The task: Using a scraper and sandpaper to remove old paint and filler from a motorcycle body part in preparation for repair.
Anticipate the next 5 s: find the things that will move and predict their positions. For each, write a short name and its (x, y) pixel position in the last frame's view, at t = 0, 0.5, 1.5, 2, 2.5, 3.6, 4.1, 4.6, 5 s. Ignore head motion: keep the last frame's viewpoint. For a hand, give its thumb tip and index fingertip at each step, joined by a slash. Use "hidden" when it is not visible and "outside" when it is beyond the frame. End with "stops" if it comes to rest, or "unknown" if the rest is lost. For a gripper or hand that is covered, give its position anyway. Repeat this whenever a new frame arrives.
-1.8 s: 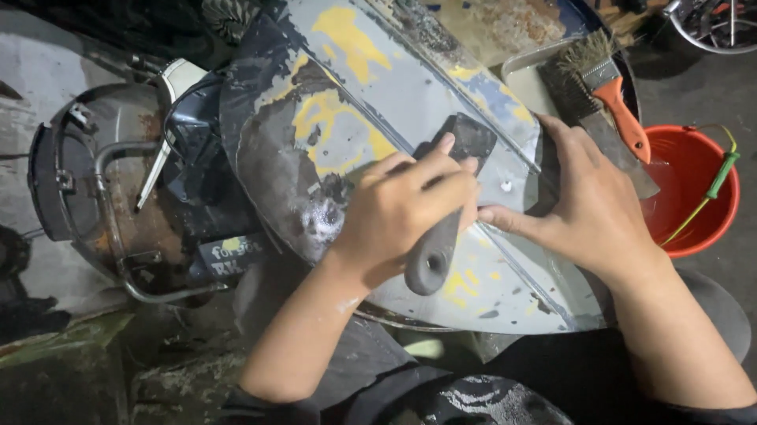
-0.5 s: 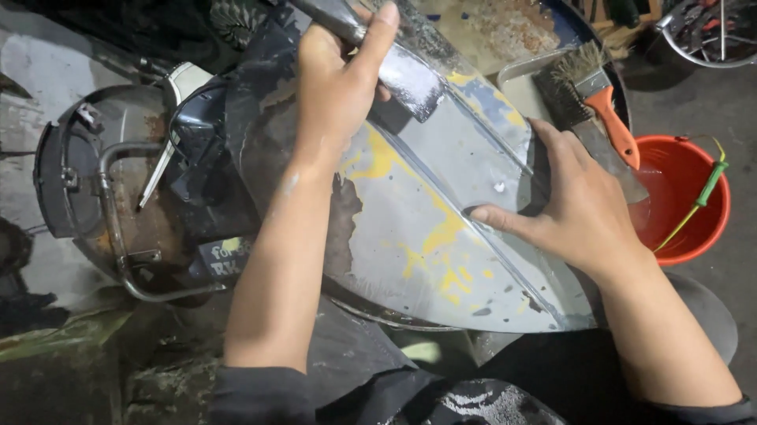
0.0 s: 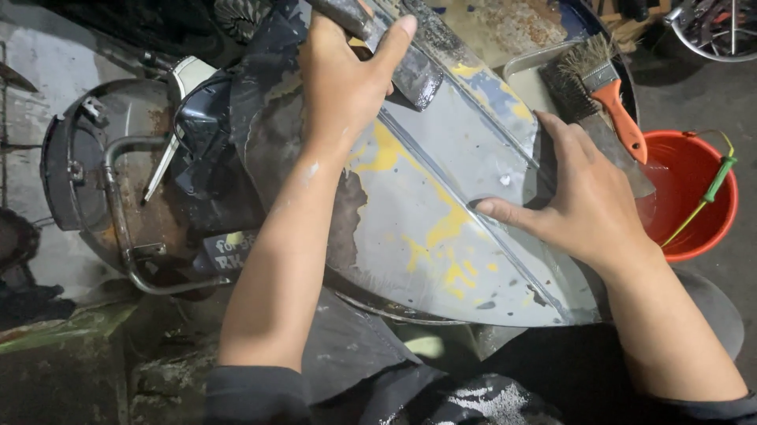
metal scraper with dark gray handle: (376, 38) (375, 36) (378, 36) (379, 36) (382, 36) (381, 35) (401, 43) (385, 35) (389, 33)
left hand: (404, 25)/(367, 31) (373, 3)/(350, 17) (374, 3)/outside (381, 5)/(368, 15) (380, 8)/outside (380, 4)/outside (410, 13)/outside (386, 5)/outside (390, 4)/(382, 8)

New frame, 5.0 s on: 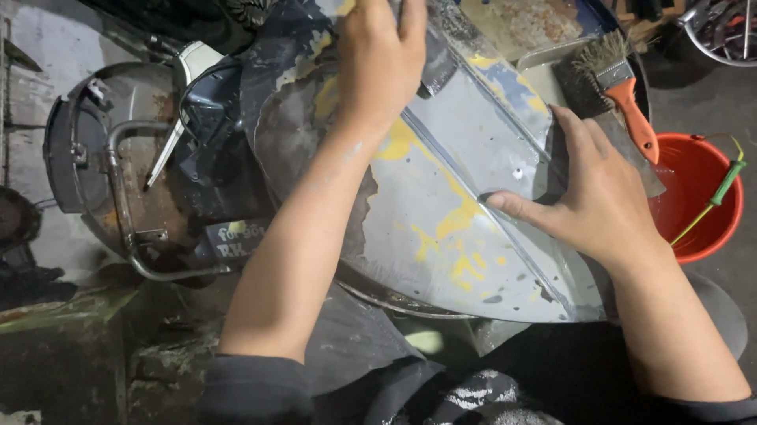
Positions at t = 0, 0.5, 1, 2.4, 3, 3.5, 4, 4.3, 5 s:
metal scraper with dark gray handle: (408, 21) (415, 24) (419, 27) (451, 51) (456, 51) (448, 52) (452, 48) (462, 55) (465, 53)
left hand: outside outside (421, 3)/outside (475, 27)/(460, 40) (483, 36)/(457, 22) (470, 31)/(454, 14) (471, 30)/(452, 22) (487, 40)/(464, 42) (491, 40)/(478, 45)

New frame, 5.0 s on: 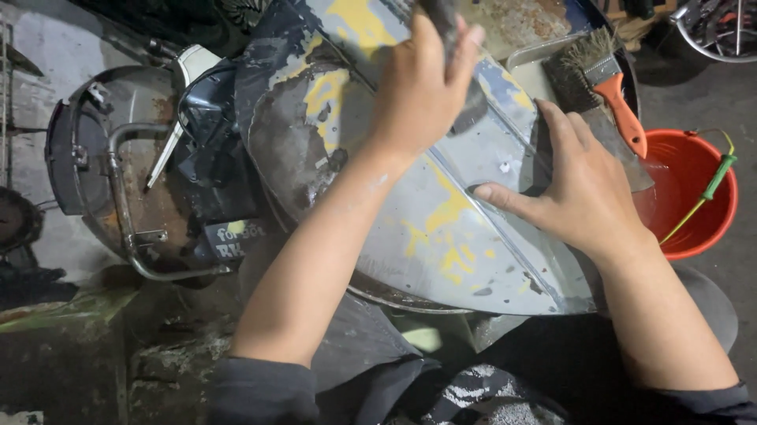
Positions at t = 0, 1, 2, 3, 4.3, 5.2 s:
left hand: (475, 34)/(464, 40) (468, 28)/(455, 23) (462, 26)/(445, 28) (463, 38)/(439, 20) (468, 36)/(452, 34) (478, 40)/(458, 39)

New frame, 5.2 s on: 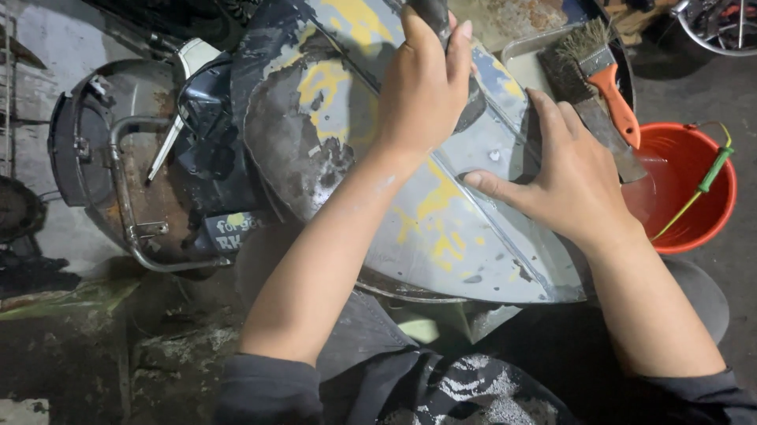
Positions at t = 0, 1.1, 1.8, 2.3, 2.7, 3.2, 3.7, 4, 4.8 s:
metal scraper with dark gray handle: (448, 47) (463, 56) (461, 55) (474, 60) (482, 61) (477, 55) (496, 64) (482, 57) (491, 58)
left hand: (466, 29)/(447, 28) (482, 40)/(459, 36) (478, 39)/(458, 37) (496, 48)/(479, 49) (504, 48)/(480, 41) (499, 42)/(482, 40) (521, 58)/(483, 53) (506, 47)/(478, 52) (516, 55)/(484, 44)
right hand: (469, 182)/(533, 90) (468, 184)/(532, 91) (482, 200)/(538, 86) (475, 196)/(544, 106) stops

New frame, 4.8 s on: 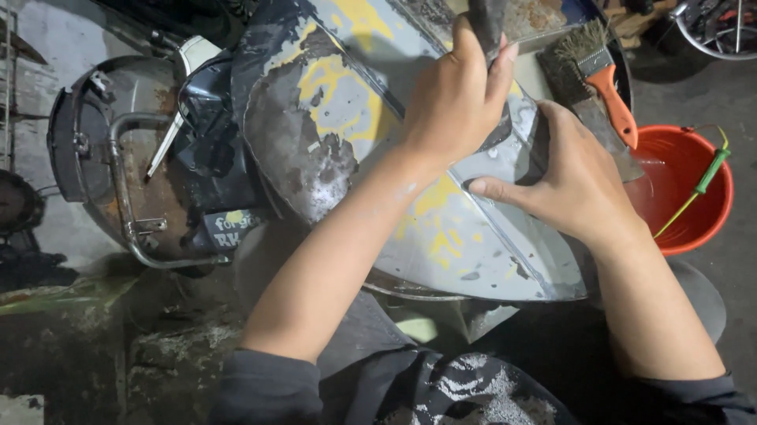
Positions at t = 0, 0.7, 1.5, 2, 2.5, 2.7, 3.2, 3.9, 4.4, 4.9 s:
metal scraper with dark gray handle: (490, 57) (502, 62) (519, 68) (503, 56) (516, 65) (523, 69) (534, 74) (541, 78) (539, 74) (550, 77)
left hand: (515, 54)/(483, 42) (525, 60)/(499, 42) (548, 72)/(513, 42) (530, 50)/(504, 12) (542, 71)/(521, 53) (553, 74)/(522, 41) (562, 85)/(533, 69) (566, 84)/(549, 83) (565, 84)/(539, 58) (575, 96)/(538, 52)
right hand: (475, 191)/(539, 103) (489, 207)/(554, 141) (487, 205)/(553, 125) (488, 206)/(553, 137) (528, 238)/(581, 191) (521, 234)/(582, 189) stops

